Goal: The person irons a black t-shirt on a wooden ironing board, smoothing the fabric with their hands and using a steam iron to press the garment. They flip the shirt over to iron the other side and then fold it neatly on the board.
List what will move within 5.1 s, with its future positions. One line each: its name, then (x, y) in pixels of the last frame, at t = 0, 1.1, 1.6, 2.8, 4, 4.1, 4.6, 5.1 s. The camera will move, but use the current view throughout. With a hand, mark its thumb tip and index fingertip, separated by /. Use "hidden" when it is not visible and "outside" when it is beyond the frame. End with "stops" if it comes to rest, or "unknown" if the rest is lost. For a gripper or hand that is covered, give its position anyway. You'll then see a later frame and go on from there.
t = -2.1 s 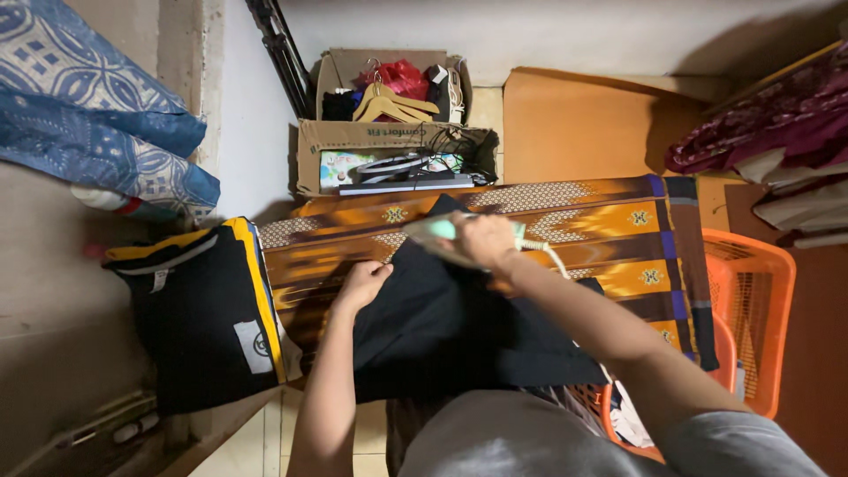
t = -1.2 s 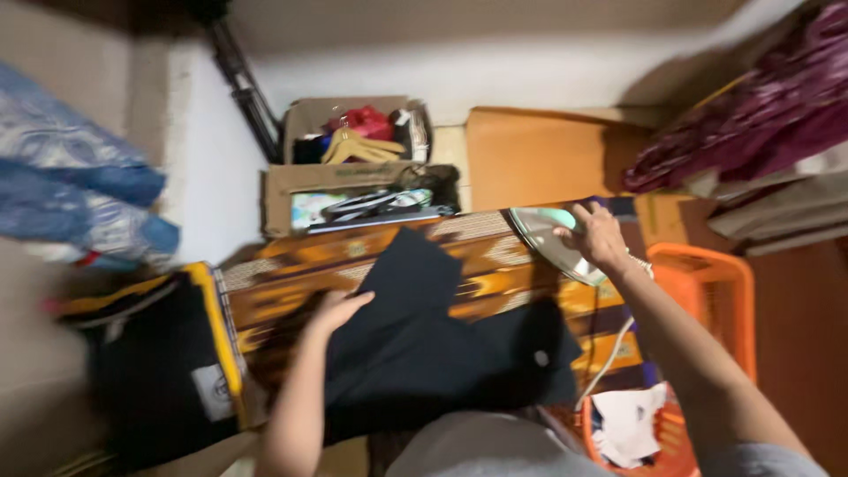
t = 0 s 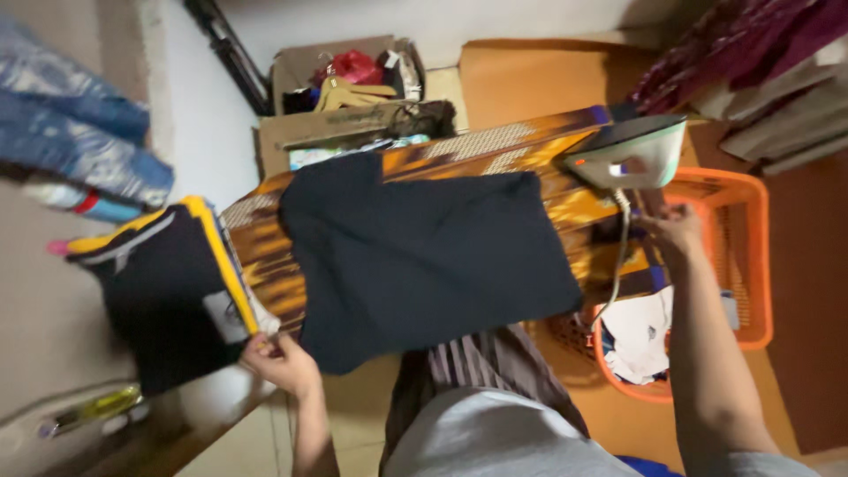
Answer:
black t-shirt: (417, 261) (422, 288) (412, 247) (425, 114) (410, 231) stops
left hand: (283, 333)/(265, 331) (301, 419)/(304, 404) (311, 299)/(298, 300) outside (294, 317)/(275, 306) (294, 319)/(277, 305) (328, 312)/(297, 287) (292, 284)/(328, 281)
right hand: (632, 219)/(652, 211) (590, 339)/(596, 308) (547, 245)/(560, 227) (704, 9)/outside (548, 287)/(565, 272) (550, 289)/(564, 268) (471, 277)/(492, 243) (354, 247)/(368, 215)

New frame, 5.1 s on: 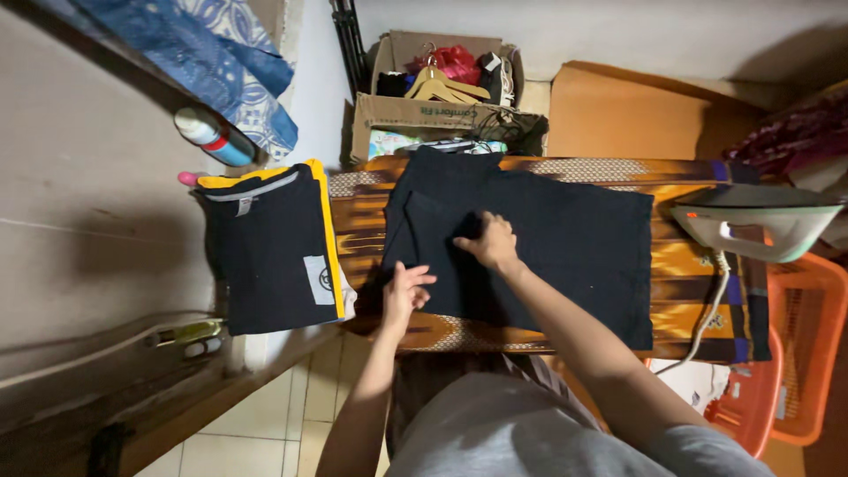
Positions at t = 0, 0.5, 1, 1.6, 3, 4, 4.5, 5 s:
black t-shirt: (517, 245) (522, 247) (523, 244) (518, 246) (518, 269) (522, 275) (518, 277) (522, 270)
left hand: (398, 265)/(425, 269) (396, 243)/(405, 248) (403, 255)/(396, 248) (430, 159)/(415, 160) (402, 255)/(396, 247) (406, 265)/(396, 264) (394, 207)/(388, 212) (425, 202)/(404, 191)
right hand: (463, 243)/(482, 215) (475, 316)/(453, 294) (489, 287)/(478, 269) (613, 194)/(607, 173) (651, 285)/(651, 276) (481, 260)/(492, 239) (536, 253)/(564, 223) (613, 272)/(651, 250)

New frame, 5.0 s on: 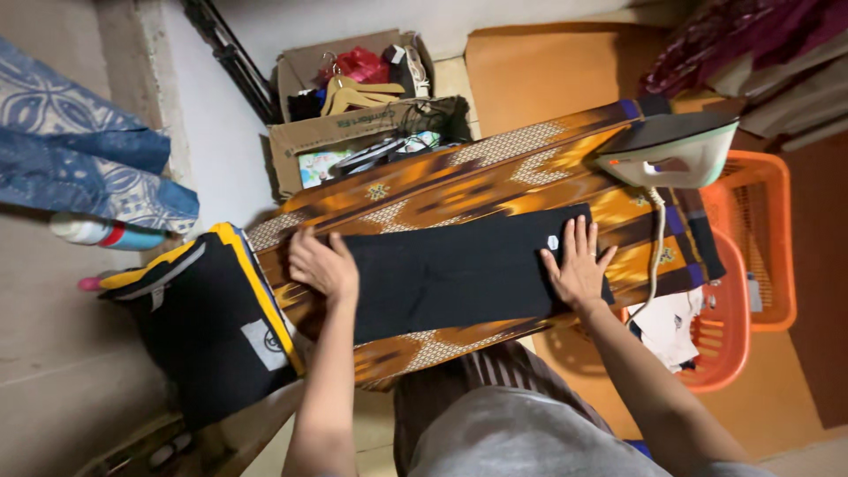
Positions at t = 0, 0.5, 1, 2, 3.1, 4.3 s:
black t-shirt: (457, 274) (458, 272) (467, 274) (399, 280) (448, 238) (445, 239)
left hand: (341, 233)/(317, 227) (443, 295)/(433, 253) (448, 318)/(438, 279) (348, 284)/(337, 263) (421, 305)/(414, 307) (486, 292)/(467, 253)
right hand: (546, 250)/(575, 219) (578, 245)/(600, 246) (588, 246)/(587, 249) (448, 275)/(467, 266) (506, 287)/(518, 284) (622, 231)/(663, 207)

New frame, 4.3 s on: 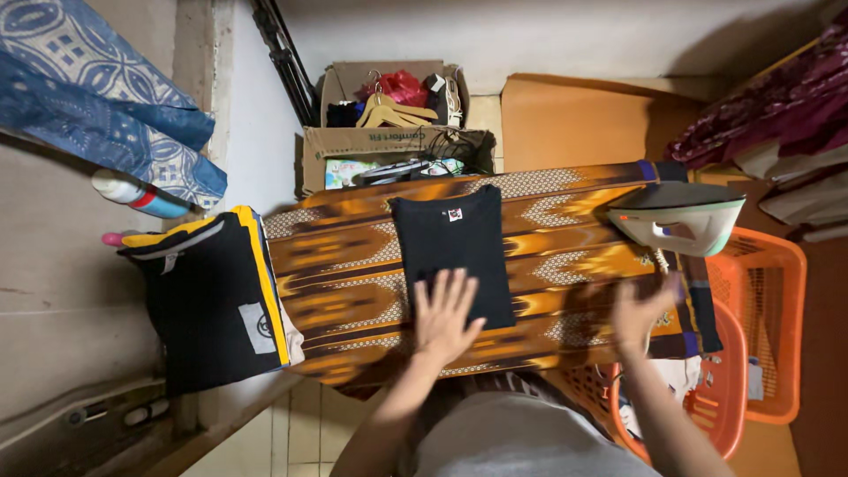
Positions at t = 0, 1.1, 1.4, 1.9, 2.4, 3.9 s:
white and mint steam iron: (678, 220) (449, 284) (434, 246) (485, 295) (508, 269) (624, 245)
left hand: (480, 321)/(469, 280) (427, 328)/(422, 327) (427, 334)/(422, 338) (433, 332)/(431, 333) (430, 331)/(429, 338) (424, 286)/(417, 287)
right hand: (626, 286)/(671, 269) (422, 276)/(441, 265) (405, 234)/(424, 221) (476, 275)/(499, 274) (502, 242)/(525, 245) (497, 277)/(514, 269)

